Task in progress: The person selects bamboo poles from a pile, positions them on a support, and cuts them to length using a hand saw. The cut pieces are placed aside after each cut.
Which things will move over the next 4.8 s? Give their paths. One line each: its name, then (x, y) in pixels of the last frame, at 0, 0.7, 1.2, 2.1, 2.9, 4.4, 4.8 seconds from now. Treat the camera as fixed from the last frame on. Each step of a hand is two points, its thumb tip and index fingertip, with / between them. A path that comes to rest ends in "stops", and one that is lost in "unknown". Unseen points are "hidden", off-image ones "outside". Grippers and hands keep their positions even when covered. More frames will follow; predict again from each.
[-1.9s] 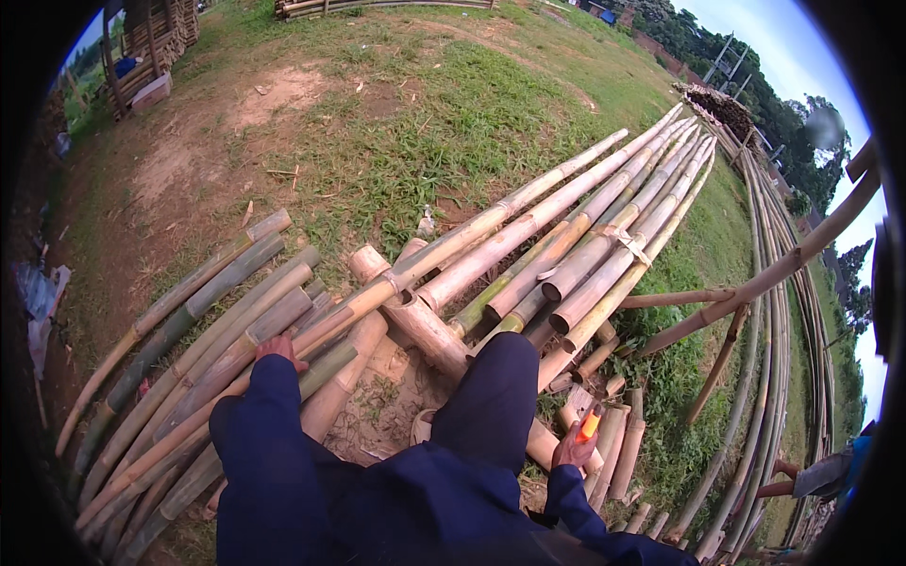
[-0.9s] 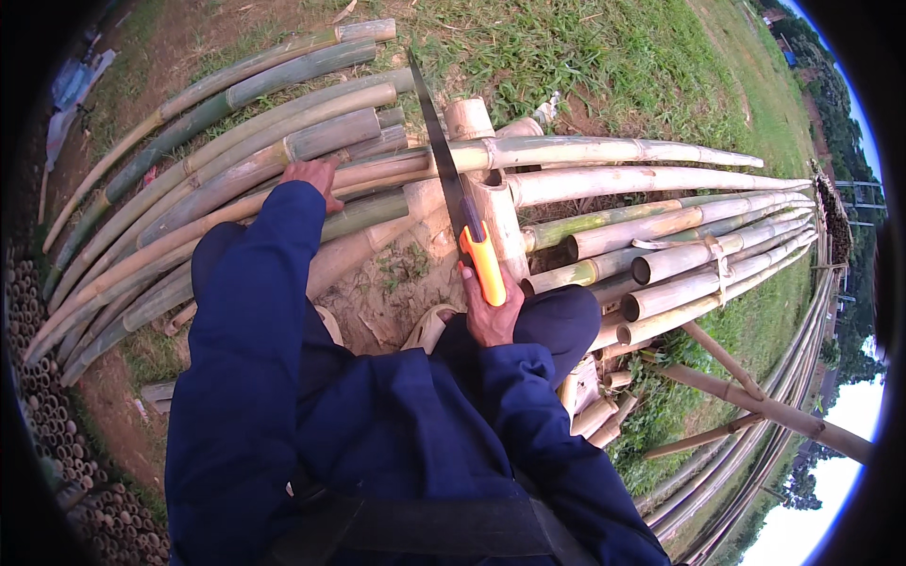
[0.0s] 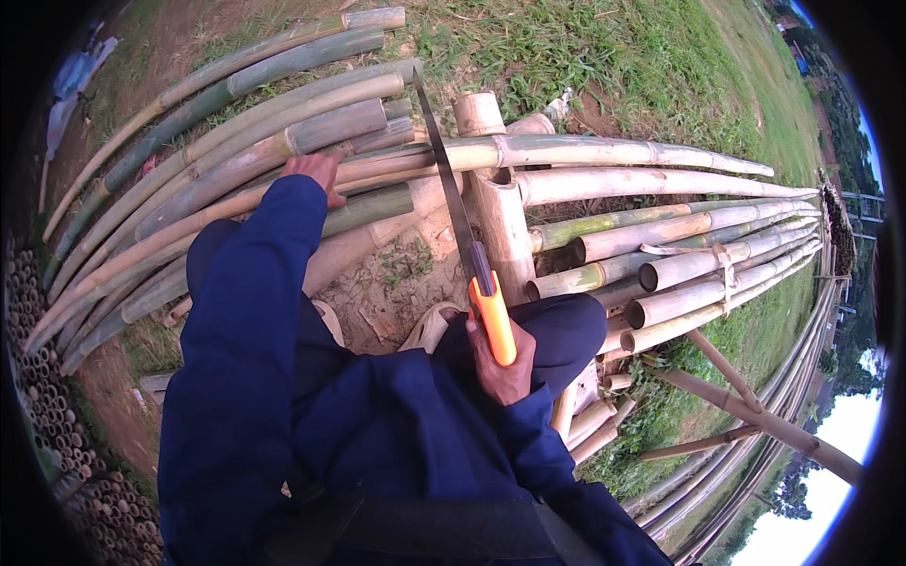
hand saw with orange handle: (474, 262) (466, 190) (466, 190) (454, 195) (464, 206) (458, 181) (468, 199)
thin tan bamboo measuring stick: (226, 209) (234, 198) (229, 201) (235, 161) stops
left hand: (338, 201)/(332, 164) (340, 199)/(337, 158) (351, 192)/(339, 152) (361, 196)/(359, 150) (360, 191)/(353, 150) stops
right hand: (468, 312)/(470, 306) (462, 260)/(467, 266) (462, 249)/(465, 255) (449, 266)/(455, 269) (459, 272)/(464, 272) (453, 254)/(460, 262) (465, 271)/(470, 278)

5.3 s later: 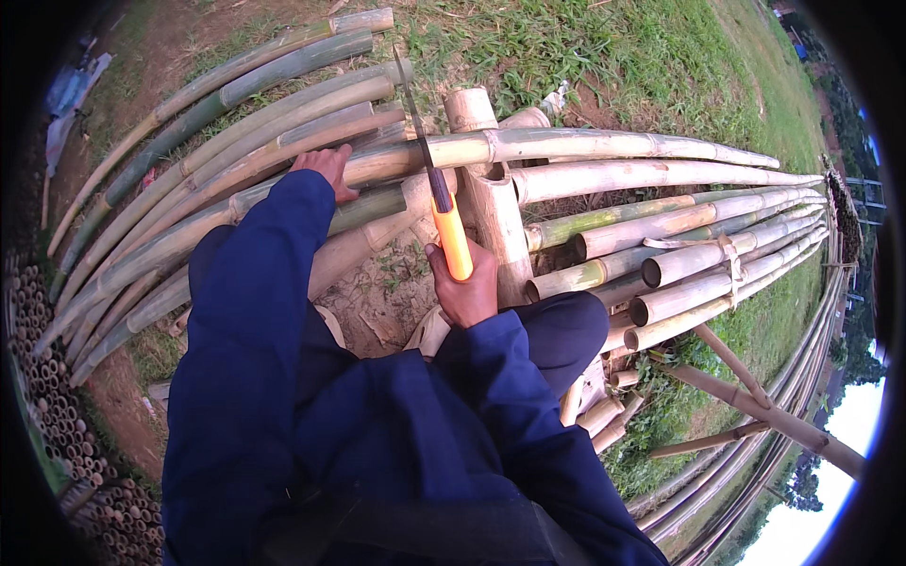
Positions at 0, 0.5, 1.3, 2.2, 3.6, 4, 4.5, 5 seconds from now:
hand saw with orange handle: (437, 187) (437, 176) (441, 169) (438, 165) (444, 186) (471, 286) stops
left hand: (350, 197)/(340, 161) (349, 195)/(337, 160) (353, 201)/(349, 149) (303, 195)/(301, 165) (351, 192)/(334, 154) stops
right hand: (436, 258)/(447, 267) (436, 239)/(445, 245) (441, 227)/(448, 228) (445, 222)/(455, 212) (443, 238)/(450, 233) (465, 337)/(469, 328) (460, 328)/(465, 318) (465, 326)/(470, 317)

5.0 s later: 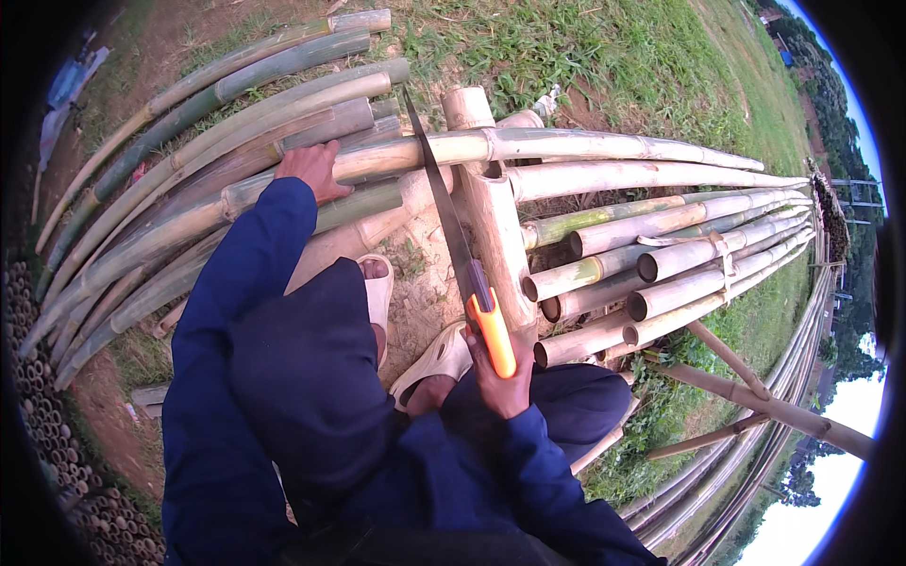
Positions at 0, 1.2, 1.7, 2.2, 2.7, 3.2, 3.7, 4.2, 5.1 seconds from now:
hand saw with orange handle: (473, 276) (444, 181) (445, 186) (439, 176) (439, 175) (442, 186) (437, 173) (439, 175) (450, 222)
right hand: (467, 324)/(471, 315) (443, 247)/(452, 251) (444, 259)/(451, 259) (440, 245)/(448, 249) (441, 244)/(449, 246) (441, 253)/(450, 257) (438, 239)/(446, 246) (439, 239)/(445, 242) (448, 282)/(454, 278)

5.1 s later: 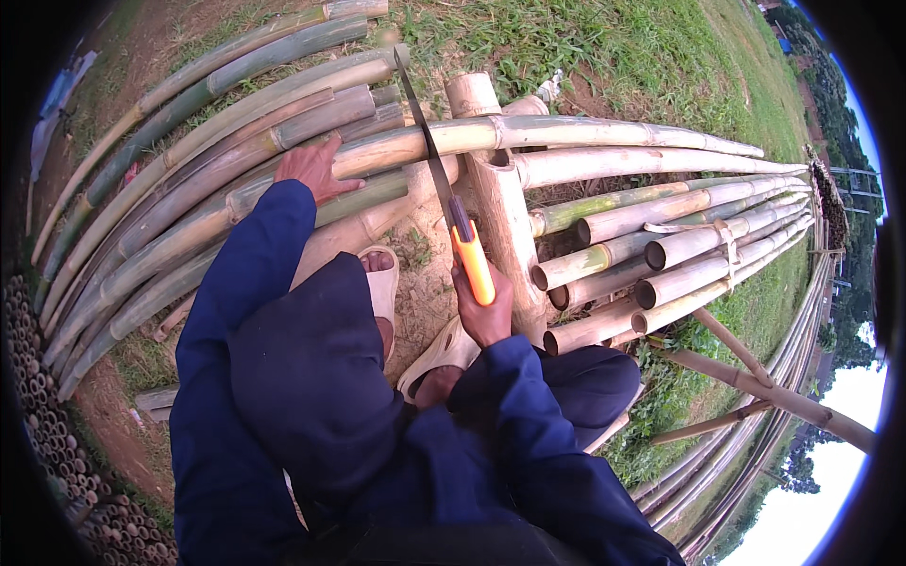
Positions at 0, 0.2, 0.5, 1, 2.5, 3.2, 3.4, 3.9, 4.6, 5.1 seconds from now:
hand saw with orange handle: (456, 212) (451, 210) (456, 203) (451, 192) (616, 427) (581, 381) (589, 376) (608, 372) hidden hidden
long pale bamboo pole: (549, 130) (550, 128) (551, 131) (554, 133) (601, 135) (619, 135) (641, 138) (616, 134) (434, 135) (455, 140)
left hand: (363, 186)/(337, 143) (360, 186)/(334, 142) (362, 184)/(337, 140) (363, 188)/(336, 146) (307, 82)/(298, 80) (434, 147)/(434, 97) (432, 157)/(434, 104) (416, 158)/(414, 118) (91, 299)/(74, 257) (413, 167)/(404, 118)
right hand: (456, 273)/(461, 269) (452, 277)/(457, 275) (456, 264)/(460, 264) (451, 255)/(455, 253) (573, 468)/(581, 463) (520, 403)/(543, 397) (524, 403)/(549, 396) (570, 402)/(598, 393) (625, 391)/(646, 384) (603, 364)/(635, 350)

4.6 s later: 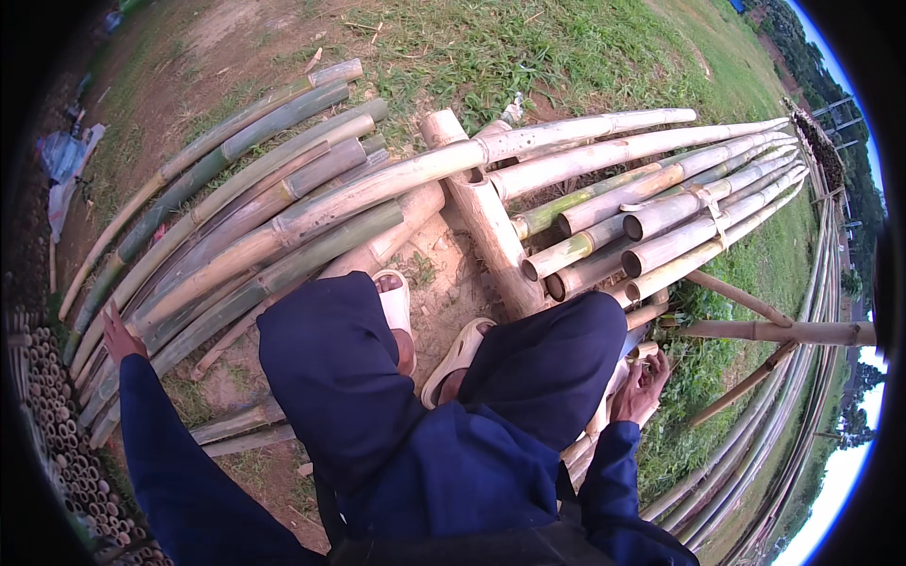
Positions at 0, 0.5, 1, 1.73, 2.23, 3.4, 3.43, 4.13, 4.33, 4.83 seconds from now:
long pale bamboo pole: (418, 170) (427, 164) (372, 190) (260, 251) (288, 249) (160, 356) stops
thin tan bamboo measuring stick: (219, 215) (219, 215) (219, 215) (219, 215) (219, 215) (172, 276) (186, 271) (200, 312) (198, 314) (187, 332)
left hand: (130, 338)/(112, 299) (402, 197)/(388, 159) (421, 185)/(414, 165) (235, 292)/(225, 257) (208, 317)/(185, 320) (286, 189)/(284, 179) (311, 194)/(309, 185) (226, 315)/(207, 296) (214, 304)/(201, 296) (200, 328)/(186, 319)
right hand: (636, 361)/(657, 350) (598, 327)/(625, 307) (602, 322)/(630, 303) (595, 311)/(621, 290) (588, 308)/(618, 284) (483, 239)/(501, 182) (453, 228)/(463, 164) (463, 216)/(473, 202) (459, 204)/(468, 193) (462, 233)/(452, 216)

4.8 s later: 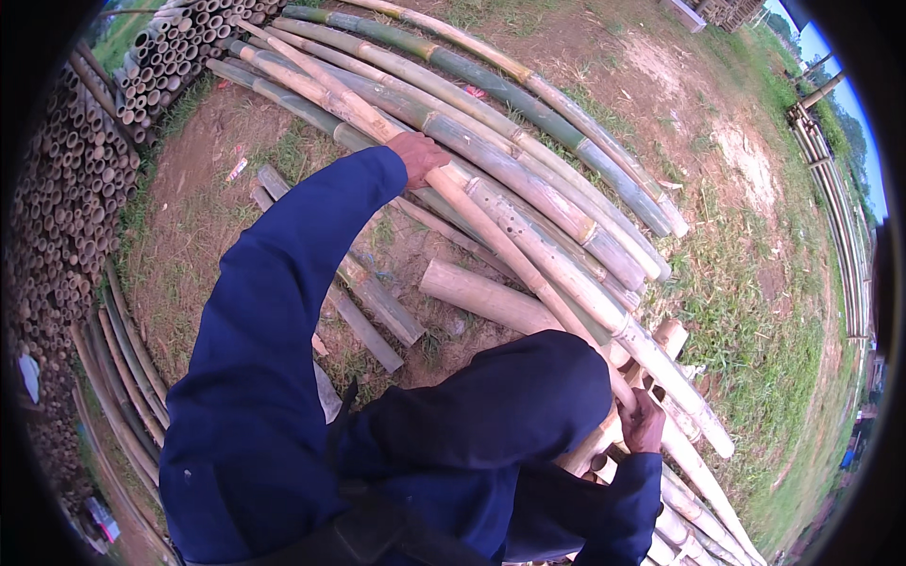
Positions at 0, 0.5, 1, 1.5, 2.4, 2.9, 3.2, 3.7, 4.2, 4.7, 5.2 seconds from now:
long pale bamboo pole: (517, 229) (517, 229) (517, 229) (517, 229) (662, 315) (577, 224) (500, 181) (484, 181) (552, 243) (668, 299) (648, 313)
thin tan bamboo measuring stick: (446, 184) (475, 214) (479, 207) (480, 212) (484, 223) (473, 217) (436, 195) (421, 188) (470, 230) (491, 239) (486, 234)
left hand: (430, 184)/(436, 166) (507, 281)/(501, 239) (563, 315)/(544, 270) (566, 322)/(552, 279) (570, 317)/(594, 284) (561, 305)/(582, 282) (486, 250)/(509, 228) (455, 226)/(486, 204) (442, 220)/(477, 188) (599, 330)/(625, 289) (590, 330)/(607, 299)
right hand: (619, 407)/(629, 394) (651, 431)/(681, 406) (635, 397)/(653, 374) (636, 396)/(652, 377) (631, 354)/(648, 335) (624, 360)/(645, 333) (563, 305)/(583, 277) (541, 279)/(551, 250) (555, 304)/(581, 277) (552, 313)/(577, 289) (551, 380)/(577, 357)

